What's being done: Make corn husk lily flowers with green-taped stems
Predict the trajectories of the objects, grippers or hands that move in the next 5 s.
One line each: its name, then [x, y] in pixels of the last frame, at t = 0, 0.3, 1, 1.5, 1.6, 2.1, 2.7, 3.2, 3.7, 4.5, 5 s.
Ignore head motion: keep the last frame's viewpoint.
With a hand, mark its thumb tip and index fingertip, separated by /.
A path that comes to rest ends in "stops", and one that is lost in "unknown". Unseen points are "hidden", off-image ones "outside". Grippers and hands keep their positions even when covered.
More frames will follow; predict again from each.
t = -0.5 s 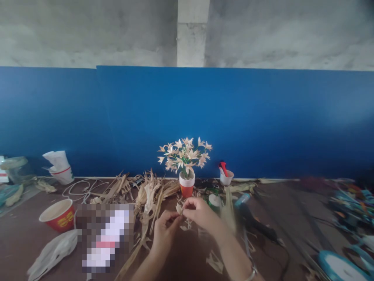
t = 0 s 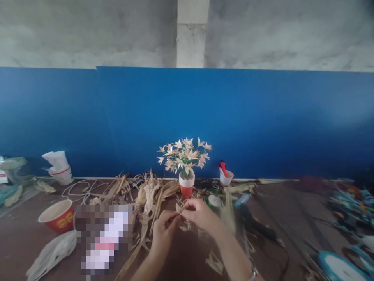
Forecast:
small corn husk lily flower: [179, 209] [182, 212] [181, 211] [179, 211] [179, 210] [178, 210] [182, 210] [178, 203] [175, 201] [178, 203] [178, 203]
dark hot glue gun: [248, 219] [248, 219] [248, 219] [248, 219] [248, 219] [248, 219] [248, 219] [248, 219] [200, 218] [190, 222] [190, 222]
left hand: [180, 217]/[181, 216] [184, 218]/[184, 220] [180, 217]/[180, 216] [176, 217]/[177, 217] [175, 217]/[177, 216] [175, 217]/[176, 218] [182, 216]/[183, 218] [178, 212]/[181, 212] [177, 210]/[178, 209] [178, 212]/[179, 211] [179, 212]/[180, 212]
right hand: [183, 213]/[182, 213] [183, 206]/[182, 211] [187, 210]/[187, 212] [185, 211]/[186, 216] [185, 212]/[186, 216] [182, 214]/[185, 217] [189, 210]/[190, 214] [261, 229]/[255, 217] [199, 219]/[199, 218] [194, 225]/[192, 225] [194, 225]/[191, 224]

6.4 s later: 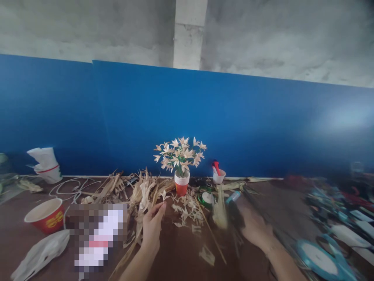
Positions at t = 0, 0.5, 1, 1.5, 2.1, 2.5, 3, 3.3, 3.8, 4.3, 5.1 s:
small corn husk lily flower: [164, 196] [165, 196] [166, 198] [172, 200] [174, 202] [174, 201] [173, 202] [173, 202] [174, 204] [178, 207] [175, 207]
corn husk petal: [178, 225] [178, 225] [177, 216] [176, 206] [176, 205] [176, 204] [175, 204] [175, 204] hidden hidden hidden
left hand: [167, 204]/[166, 204] [167, 205]/[166, 204] [169, 206]/[167, 206] [172, 210]/[173, 211] [176, 211]/[177, 212] [176, 210]/[177, 213] [176, 209]/[176, 215] [176, 210]/[175, 215] [175, 211]/[177, 215] [179, 214]/[178, 210] [174, 213]/[175, 212]
right hand: [245, 221]/[240, 210] [181, 222]/[177, 222] [180, 222]/[175, 219] [179, 203]/[177, 205] [181, 203]/[179, 206] [181, 203]/[179, 206] [180, 206]/[177, 207] [180, 206]/[177, 207] [180, 198]/[179, 211] [181, 210]/[184, 215] [175, 213]/[177, 220]

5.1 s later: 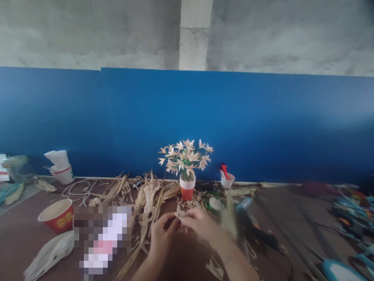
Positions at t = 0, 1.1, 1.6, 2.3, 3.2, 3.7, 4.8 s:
small corn husk lily flower: [180, 213] [180, 215] [181, 217] [183, 219] [185, 222] [185, 223] [183, 219]
left hand: [179, 219]/[180, 218] [179, 220]/[180, 220] [183, 223]/[184, 225] [183, 224]/[183, 229] [188, 227]/[184, 235] [188, 231]/[184, 235] [186, 224]/[184, 229]
right hand: [180, 220]/[182, 227] [182, 215]/[183, 222] [187, 216]/[184, 220] [186, 217]/[183, 219] [189, 220]/[183, 216] [190, 222]/[183, 219] [188, 219]/[184, 216]

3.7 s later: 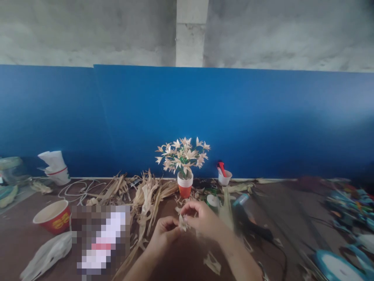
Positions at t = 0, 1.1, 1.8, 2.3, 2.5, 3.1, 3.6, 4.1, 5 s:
left hand: [186, 228]/[182, 232] [184, 222]/[182, 226] [184, 221]/[182, 221] [182, 222]/[183, 221] [182, 222]/[183, 220] [181, 222]/[182, 225] [181, 221]/[182, 226] [182, 223]/[183, 228] [189, 233]/[183, 239]

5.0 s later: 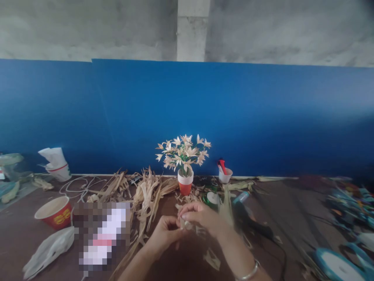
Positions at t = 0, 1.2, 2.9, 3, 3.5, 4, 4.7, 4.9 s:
small corn husk lily flower: [183, 222] [176, 210] [178, 204] stops
dark hot glue gun: [245, 217] [245, 217] [245, 217] [245, 217] [195, 223] [191, 229] stops
left hand: [188, 230]/[183, 236] [177, 215]/[175, 221] [179, 211]/[176, 213] [179, 211]/[177, 213] [179, 210]/[177, 216] [181, 212]/[178, 218] stops
right hand: [182, 218]/[179, 219] [175, 217]/[178, 225] [260, 228]/[252, 216] [261, 228]/[252, 213] [195, 228]/[192, 226] [195, 232]/[191, 230] [195, 234]/[188, 226] [196, 232]/[189, 228]

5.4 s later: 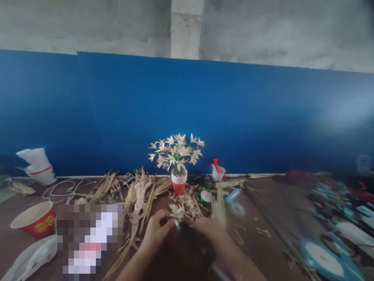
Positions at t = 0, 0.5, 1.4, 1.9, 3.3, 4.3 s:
small corn husk lily flower: [177, 212] [157, 197] [150, 193] [158, 196] [165, 202] [168, 203]
dark hot glue gun: [194, 238] [243, 214] stops
left hand: [177, 218]/[174, 223] [161, 203]/[159, 206] [154, 199]/[153, 202] [161, 202]/[159, 206] [169, 208]/[166, 211] [172, 210]/[169, 212]
right hand: [191, 242]/[192, 242] [249, 222]/[244, 216] [158, 232]/[157, 234] [178, 206]/[177, 207] [176, 208]/[175, 202] [174, 208]/[171, 210]

